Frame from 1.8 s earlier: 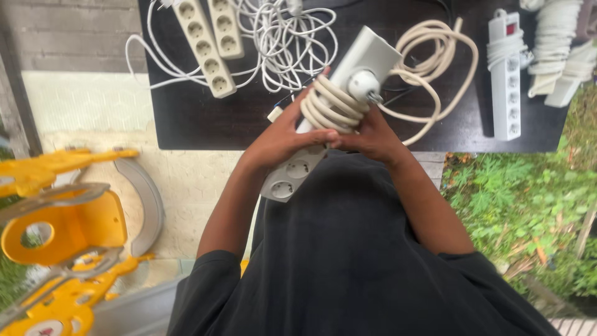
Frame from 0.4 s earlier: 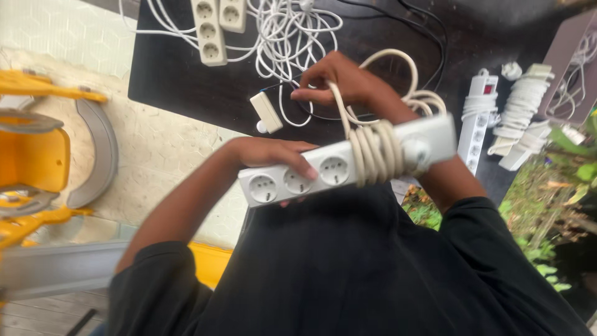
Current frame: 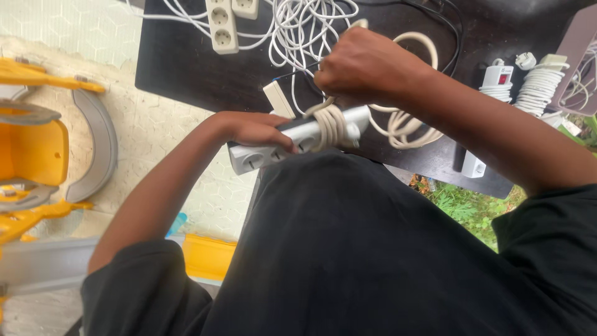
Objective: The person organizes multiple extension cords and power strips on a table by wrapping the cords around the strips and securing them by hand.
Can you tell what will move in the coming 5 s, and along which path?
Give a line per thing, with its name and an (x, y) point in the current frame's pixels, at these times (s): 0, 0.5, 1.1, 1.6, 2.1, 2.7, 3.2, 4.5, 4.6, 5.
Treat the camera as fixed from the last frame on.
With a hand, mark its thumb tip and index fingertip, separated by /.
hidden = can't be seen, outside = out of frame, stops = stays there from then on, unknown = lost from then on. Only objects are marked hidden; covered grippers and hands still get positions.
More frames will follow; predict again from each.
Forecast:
white power strip with thick beige cord: (303, 137) (317, 107) (341, 123) (406, 151) (416, 172) (419, 187) (400, 144) (399, 126) (402, 133) (424, 156)
left hand: (294, 154)/(299, 143) (305, 129)/(313, 123) (304, 143)/(326, 154) (363, 161)/(380, 176) (385, 183)/(380, 184) (405, 193)/(387, 200) (394, 152)/(377, 143) (403, 166)/(394, 150) (404, 171)/(397, 158) (411, 185)/(416, 178)
right hand: (330, 76)/(346, 81) (338, 137)/(347, 147) (329, 150)/(333, 151) (362, 131)/(365, 121) (405, 100)/(418, 95) (429, 87)/(448, 76) (450, 98)/(469, 102) (381, 144)/(382, 135) (381, 146)/(381, 135) (390, 142)/(389, 135)

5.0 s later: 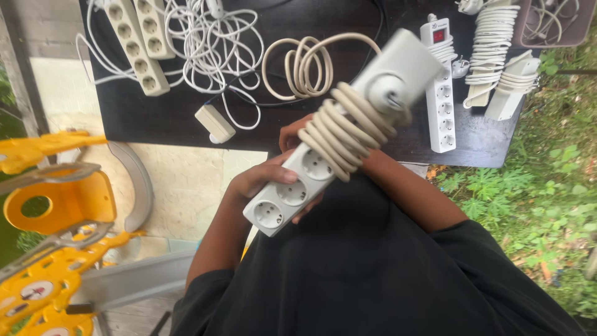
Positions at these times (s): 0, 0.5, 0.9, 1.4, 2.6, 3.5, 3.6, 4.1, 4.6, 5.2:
white power strip with thick beige cord: (341, 136) (350, 141) (363, 157) (290, 186) (256, 95) (286, 102) (291, 106) (307, 94) (299, 100) (290, 109)
left hand: (290, 174)/(327, 163) (309, 173)/(332, 170) (306, 177)/(332, 182) (267, 191)/(276, 192) (245, 120)/(269, 130) (252, 140)/(296, 140) (255, 137)/(292, 135) (315, 140)/(279, 85) (309, 156)/(291, 106) (290, 163)/(303, 134)
right hand: (315, 128)/(318, 120) (309, 132)/(313, 126) (283, 128)/(289, 120) (279, 110)/(314, 94) (277, 110)/(284, 103) (305, 148)/(290, 110) (303, 147)/(293, 110) (308, 135)/(310, 104) (322, 145)/(317, 118) (331, 146)/(326, 120)

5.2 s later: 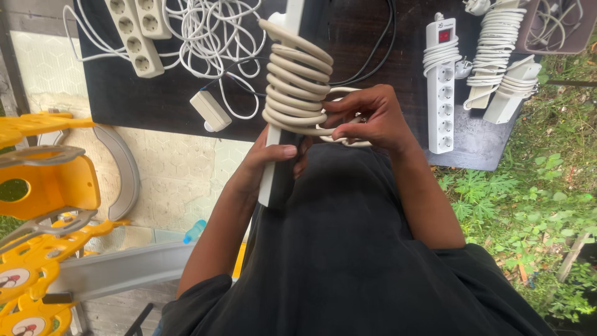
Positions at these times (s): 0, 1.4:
white power strip with thick beige cord: (295, 96) (355, 153)
left hand: (293, 152)/(307, 123) (295, 196)/(336, 170)
right hand: (334, 137)/(330, 110) (361, 133)/(342, 136)

